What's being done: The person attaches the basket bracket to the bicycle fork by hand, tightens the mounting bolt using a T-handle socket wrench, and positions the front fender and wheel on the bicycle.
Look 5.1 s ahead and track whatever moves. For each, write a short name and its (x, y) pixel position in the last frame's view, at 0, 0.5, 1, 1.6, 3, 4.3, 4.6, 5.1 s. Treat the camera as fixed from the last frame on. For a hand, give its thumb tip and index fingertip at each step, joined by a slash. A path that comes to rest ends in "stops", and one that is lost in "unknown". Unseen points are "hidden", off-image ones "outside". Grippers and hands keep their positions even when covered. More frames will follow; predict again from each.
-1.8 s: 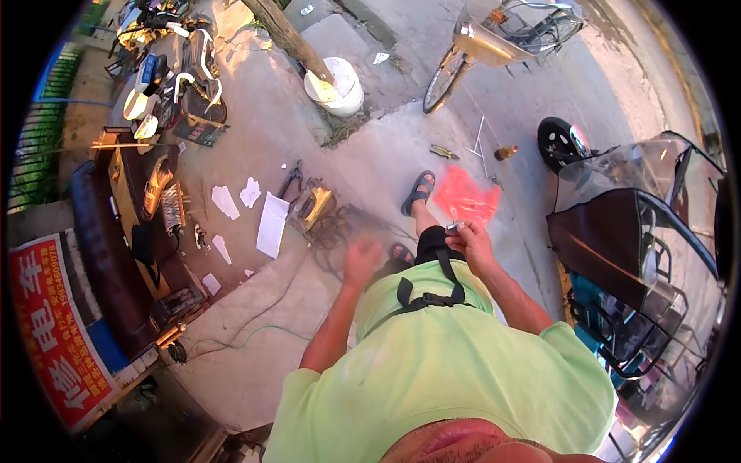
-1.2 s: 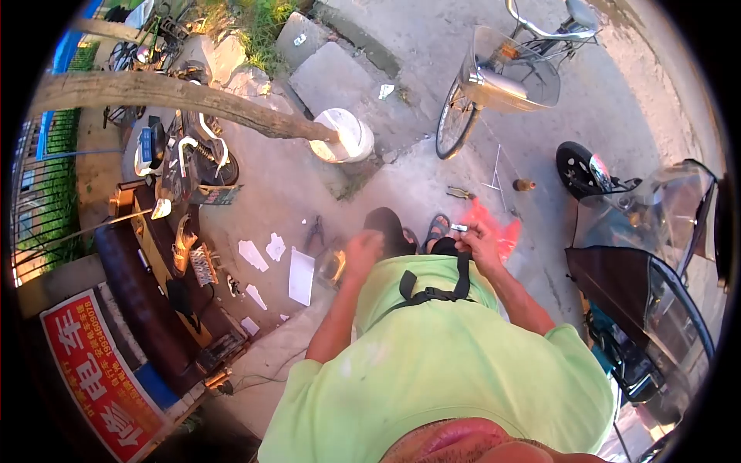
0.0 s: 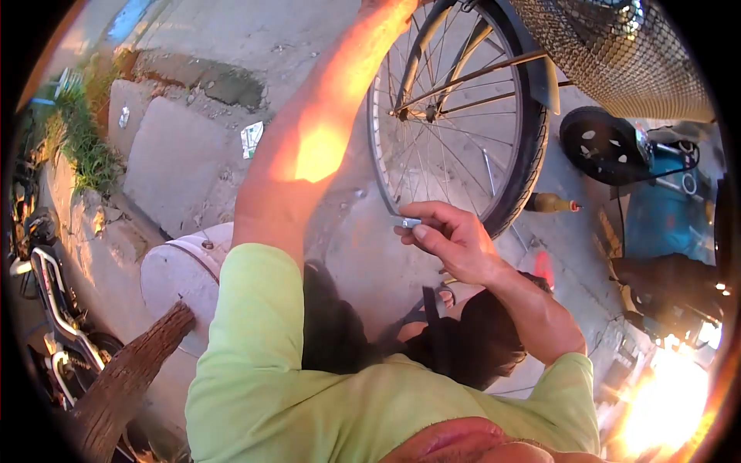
small metal bolt fitting: (410, 222) (404, 42) (449, 17) (467, 7) (472, 2) (474, 10) (469, 5) (468, 4)
left hand: outside outside outside outside outside (468, 5)/outside outside outside
right hand: (419, 230)/(403, 212) (412, 48)/(403, 42) (459, 17)/(455, 18) (483, 8)/(477, 9) (492, 16)/(477, 6) (489, 15)/(485, 3) stops

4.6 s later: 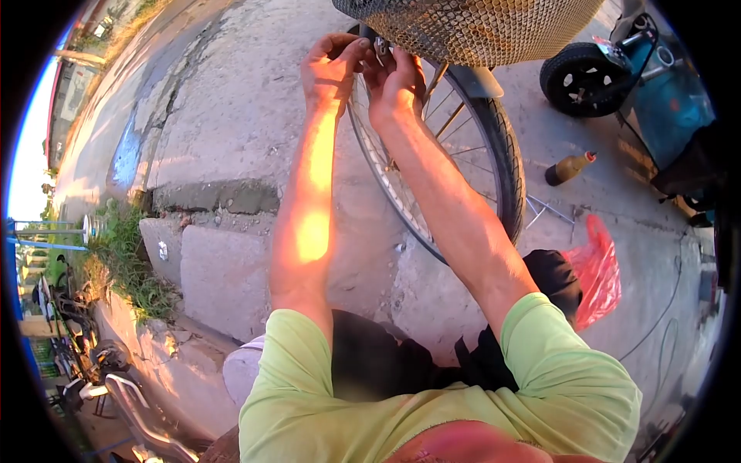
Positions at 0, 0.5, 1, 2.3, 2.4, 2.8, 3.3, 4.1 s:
left hand: (364, 45)/(360, 41) (370, 49)/(368, 40) (376, 47)/(375, 41) (375, 48)/(375, 41) (376, 49)/(376, 41) (374, 48)/(373, 38) (371, 51)/(368, 40) (372, 48)/(369, 43)

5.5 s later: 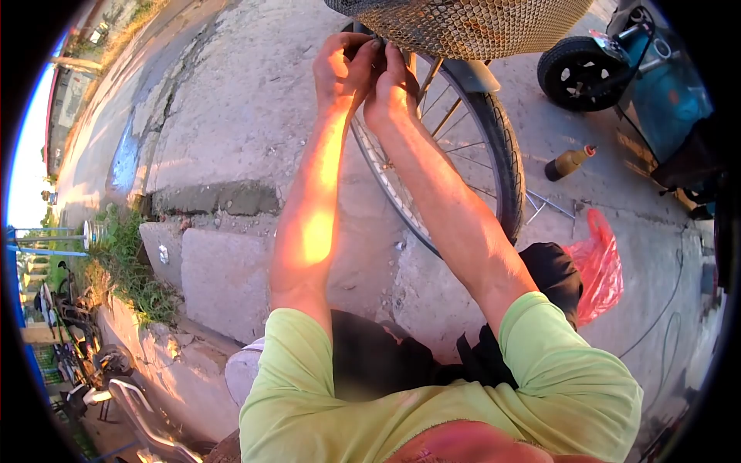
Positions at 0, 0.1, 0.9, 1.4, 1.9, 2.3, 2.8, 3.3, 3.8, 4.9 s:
left hand: (372, 45)/(366, 40) (371, 44)/(366, 42) (371, 43)/(366, 42) (373, 44)/(367, 39) (373, 42)/(370, 46) (373, 41)/(367, 43) (365, 42)/(362, 47) (373, 39)/(367, 46) (372, 39)/(369, 50) (294, 55)/(300, 61)
right hand: (397, 42)/(375, 42) (396, 44)/(372, 46) (394, 42)/(373, 46) (397, 42)/(374, 43) (395, 42)/(374, 45) (397, 44)/(374, 43) (393, 46)/(370, 46) (395, 41)/(373, 47) (393, 45)/(371, 46) (557, 255)/(546, 256)

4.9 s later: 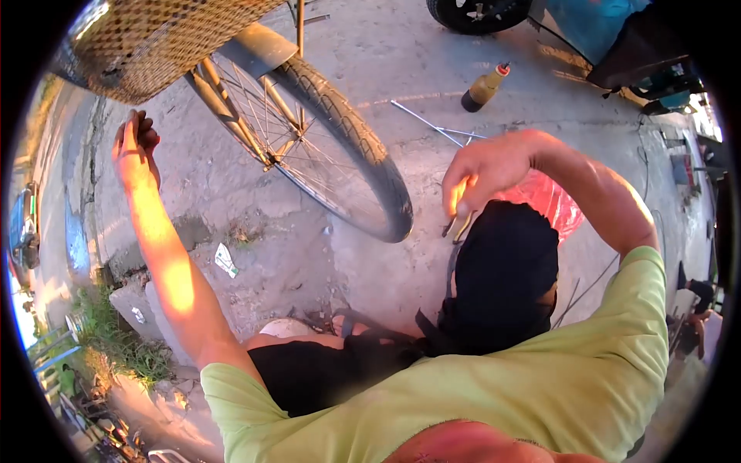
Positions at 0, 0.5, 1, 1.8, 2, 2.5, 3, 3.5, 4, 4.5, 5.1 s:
T-handle socket wrench: (465, 133) (465, 133) (465, 133) (469, 134) (484, 122) (387, 195) (164, 196) (151, 183) (130, 186) (131, 183) (118, 169)
T-handle socket wrench: (424, 120) (424, 120) (440, 123) (411, 197) stops
left hand: (131, 115)/(142, 115) (206, 208)/(211, 211) (239, 223)/(241, 224) (261, 225)/(257, 221) (262, 248)/(258, 240) (283, 270)/(284, 238) (147, 237)/(192, 224) (141, 269)/(149, 240) (105, 275)/(113, 260) (97, 270)/(108, 250) (78, 249)/(91, 235)
right hand: (461, 214)/(454, 215) (454, 147)/(452, 141) (446, 158)/(445, 156) (471, 136)/(468, 131) (479, 113)/(474, 110) (396, 177)/(389, 173) (153, 207)/(162, 209) (139, 168)/(144, 174) (205, 61)/(187, 84) (202, 53)/(183, 72) (194, 54)/(178, 73)

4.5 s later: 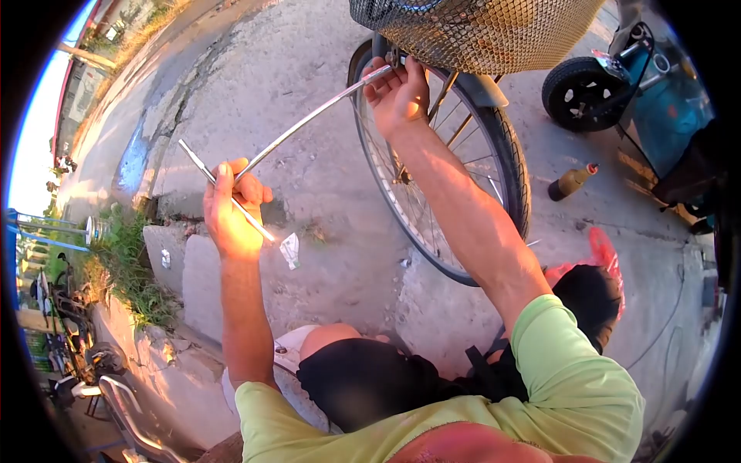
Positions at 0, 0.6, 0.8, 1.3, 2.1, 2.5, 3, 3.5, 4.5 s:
T-handle socket wrench: (307, 118) (301, 97) (295, 91) (293, 78) (303, 88) (306, 85) (307, 88) (290, 94) (301, 93)
left hand: (219, 171)/(243, 161) (210, 137)/(233, 136) (205, 121)/(230, 125) (199, 98)/(222, 105) (218, 120)/(226, 121) (218, 117)/(228, 118) (239, 135)/(237, 125) (195, 147)/(219, 131) (233, 134)/(232, 110)

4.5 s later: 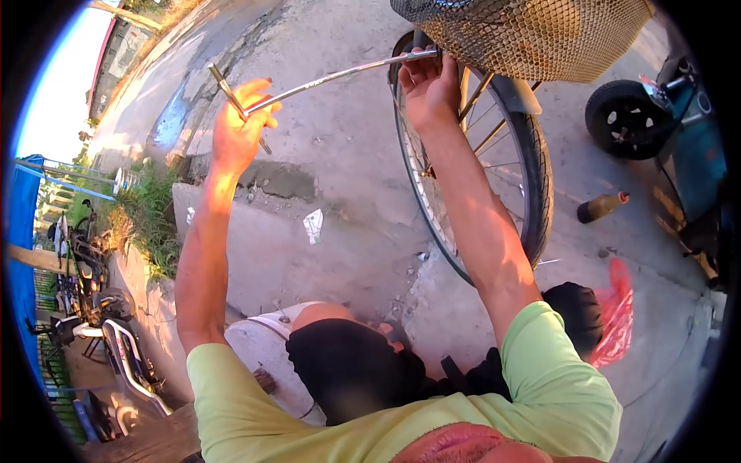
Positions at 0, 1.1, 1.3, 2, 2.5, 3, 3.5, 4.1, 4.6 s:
T-handle socket wrench: (336, 75) (332, 77) (336, 77) (337, 79) (317, 80) (315, 79) (321, 80) (322, 73) (330, 70)
left hand: (266, 107)/(268, 84) (285, 108)/(279, 106) (285, 111)/(279, 107) (280, 115)/(275, 110) (258, 120)/(256, 123) (232, 109)/(248, 109) (251, 113)/(258, 95) (245, 115)/(245, 94) (248, 123)/(253, 111)
right hand: (449, 53)/(426, 55) (458, 53)/(428, 55) (449, 46)/(426, 54) (450, 47)/(431, 52) (458, 47)/(431, 54) (449, 44)/(420, 56) (448, 50)/(417, 56) (439, 46)/(425, 52) (428, 40)/(413, 51)

